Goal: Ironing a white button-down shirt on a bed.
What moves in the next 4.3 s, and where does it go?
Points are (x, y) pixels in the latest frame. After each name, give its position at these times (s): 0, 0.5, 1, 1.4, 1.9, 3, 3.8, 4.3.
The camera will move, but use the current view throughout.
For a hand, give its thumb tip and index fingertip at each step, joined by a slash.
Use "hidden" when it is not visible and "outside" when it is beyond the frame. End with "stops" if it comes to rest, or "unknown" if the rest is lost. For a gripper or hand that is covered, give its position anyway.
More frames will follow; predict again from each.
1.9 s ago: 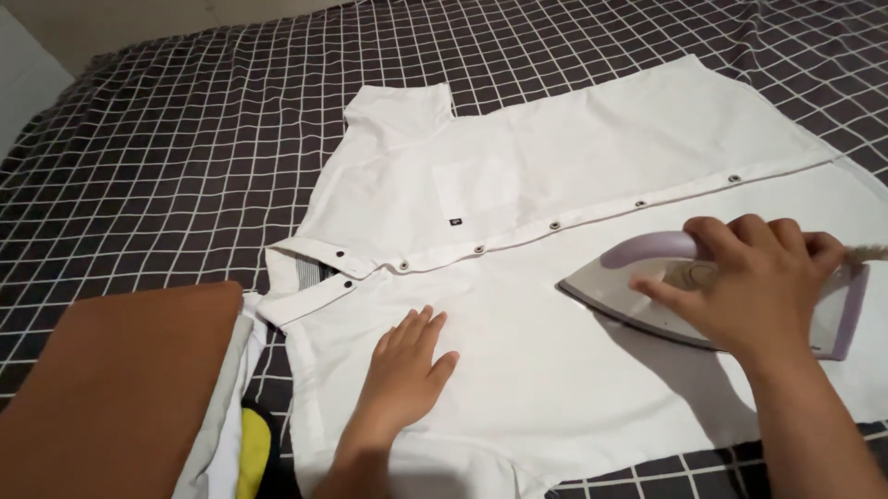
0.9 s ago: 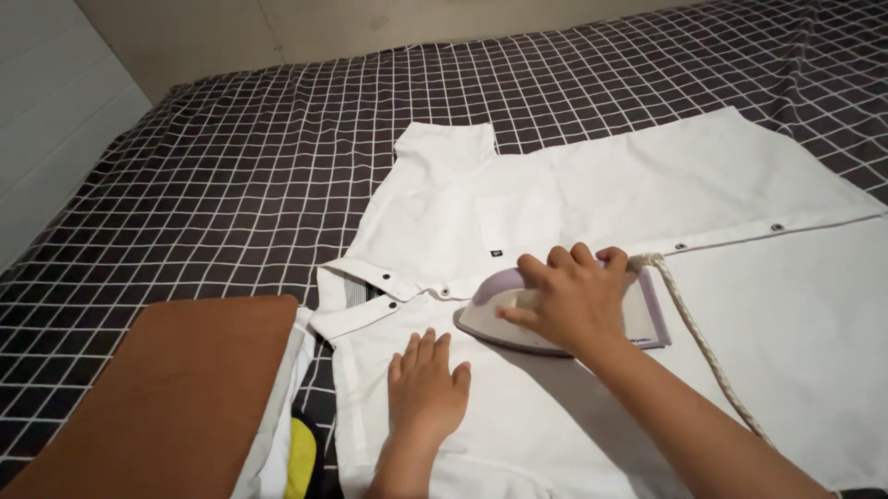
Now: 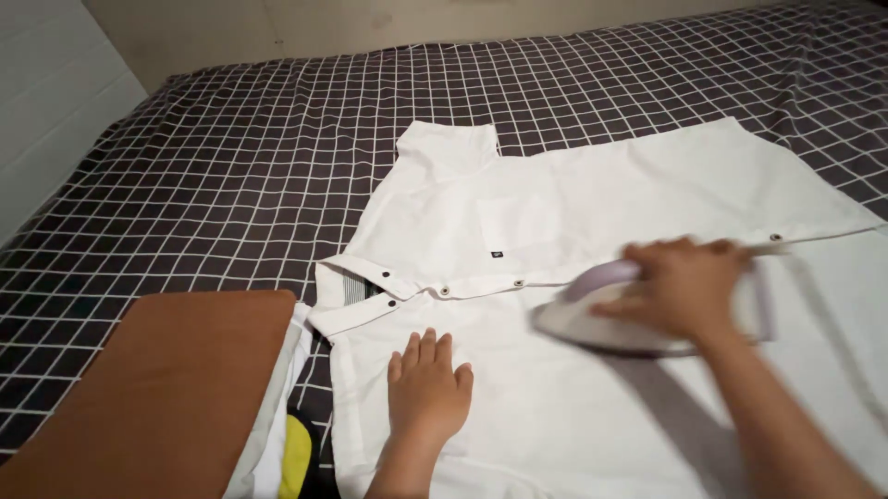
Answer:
white and purple iron: (649, 310) (659, 314) (790, 292) (648, 339) (809, 286) (819, 312) outside (731, 411)
left hand: (463, 368)/(443, 336) (467, 371)/(449, 338) (467, 368)/(448, 335) (472, 374)/(453, 334) (476, 379)/(458, 336) (462, 373)/(449, 335) (512, 409)/(508, 358) (511, 399)/(504, 358)
right hand: (598, 319)/(626, 266) (613, 322)/(640, 267) (711, 293)/(754, 248) (596, 350)/(616, 289) (739, 283)/(801, 250) (748, 305)/(795, 276) (829, 356)/(877, 308) (671, 425)/(695, 362)

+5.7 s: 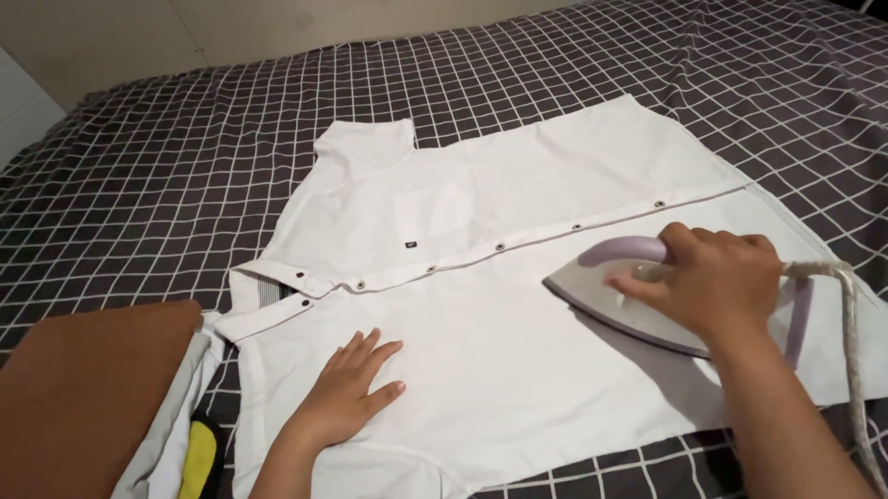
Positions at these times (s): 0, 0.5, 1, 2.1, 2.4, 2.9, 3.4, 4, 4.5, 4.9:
white and purple iron: (669, 299) (568, 348) (657, 324) (797, 228) (788, 277) (768, 327) (804, 313) (803, 281) (750, 349) (741, 299)
left hand: (401, 385)/(398, 346) (404, 387)/(398, 346) (406, 383)/(403, 341) (567, 330)/(539, 291) (573, 334)/(545, 292) stops
right hand: (603, 284)/(665, 274) (517, 357)/(558, 308) (606, 327)/(642, 287) (747, 218)/(797, 192) (743, 277)/(771, 244) (723, 334)/(741, 291) (754, 324)/(789, 284) (757, 278)/(788, 245) (707, 359)/(730, 314) (693, 308)/(725, 266)

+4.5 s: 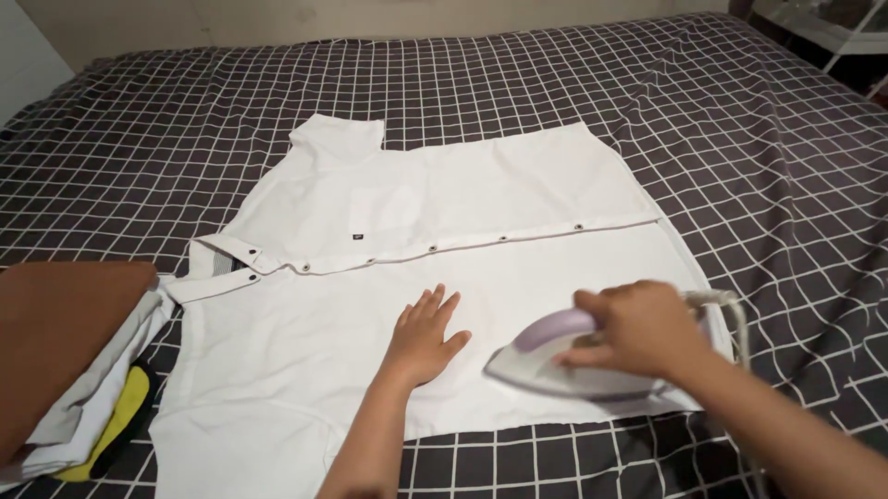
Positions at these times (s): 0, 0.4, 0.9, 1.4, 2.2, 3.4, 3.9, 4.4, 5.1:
white and purple iron: (597, 358) (603, 315) (632, 287) (541, 309) (576, 324) (550, 298) (602, 263) (591, 312) (592, 288)
right hand: (557, 363)/(591, 328) (560, 318)/(600, 286) (588, 275)/(633, 253) (504, 314)/(538, 275) (537, 330)/(573, 294) (515, 301)/(550, 271) (568, 257)/(612, 235) (572, 319)/(610, 288) (568, 284)/(602, 254)

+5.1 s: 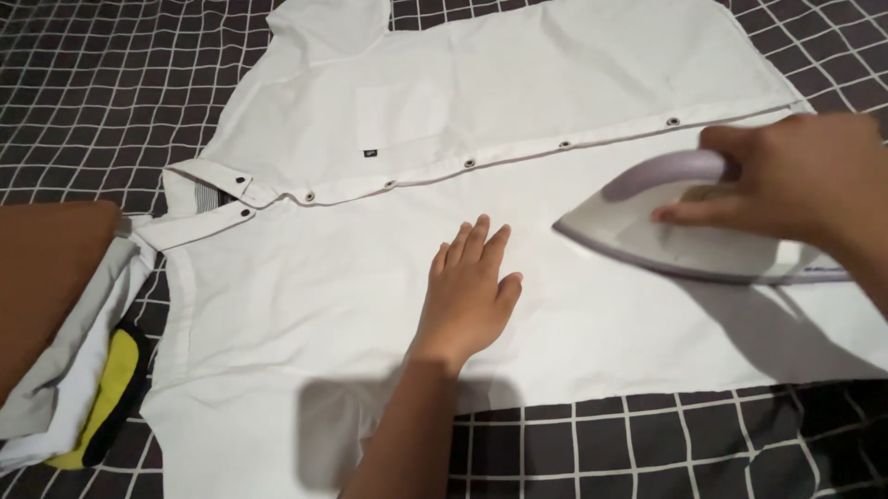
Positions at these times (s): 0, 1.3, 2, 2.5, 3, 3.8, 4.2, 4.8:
white and purple iron: (701, 226) (666, 264) (744, 233) (680, 261) (746, 210) (685, 245) (739, 220) (676, 254)
right hand: (666, 221)/(722, 178) (617, 265)/(690, 224) (706, 214)/(765, 182) (638, 269)/(693, 217) (702, 198)/(760, 163) (642, 251)/(697, 202) (697, 209)/(768, 176) (632, 263)/(678, 208)

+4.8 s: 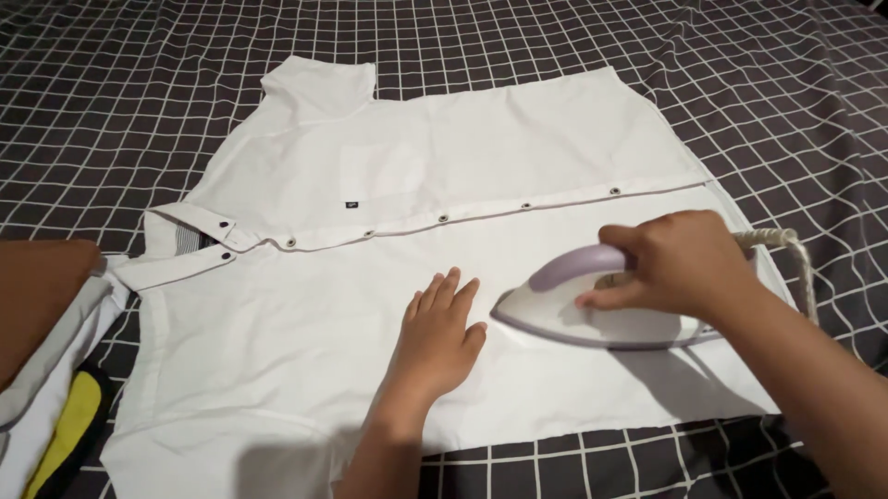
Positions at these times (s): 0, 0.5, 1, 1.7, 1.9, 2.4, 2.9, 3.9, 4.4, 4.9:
white and purple iron: (616, 301) (680, 264) (618, 313) (654, 269) (612, 295) (650, 256) (627, 324) (513, 385) (246, 340) (215, 382)
left hand: (481, 326)/(472, 282) (480, 324)/(471, 283) (480, 327)/(471, 283) (480, 326)/(472, 283) (480, 327)/(472, 284) (480, 326)/(472, 283) (474, 323)/(471, 281) (161, 396)/(144, 369) (159, 391)/(135, 365) (133, 402)/(126, 370)
right hand: (581, 309)/(616, 261) (642, 251)/(692, 229) (582, 315)/(622, 276) (607, 259)/(657, 234) (576, 296)/(621, 259) (613, 246)/(663, 218) (587, 323)/(622, 292) (468, 401)/(511, 345) (182, 349)/(231, 295) (161, 402)/(212, 333)

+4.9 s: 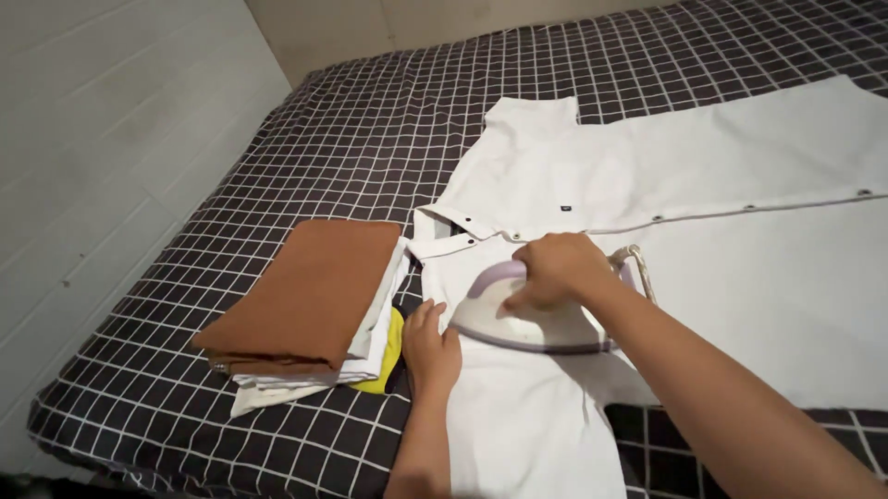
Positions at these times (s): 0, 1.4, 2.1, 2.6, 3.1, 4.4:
white and purple iron: (536, 309) (552, 318) (568, 327) (527, 270) (576, 329) (518, 267)
left hand: (447, 330)/(443, 307) (440, 292)/(434, 289) (444, 296)/(438, 274) (449, 295)/(442, 272) (445, 293)/(439, 268) (464, 297)/(448, 275)
right hand: (506, 315)/(527, 276) (505, 323)/(539, 288) (523, 320)/(553, 290) (485, 262)/(521, 237) (537, 330)/(561, 301) (481, 262)/(510, 238)

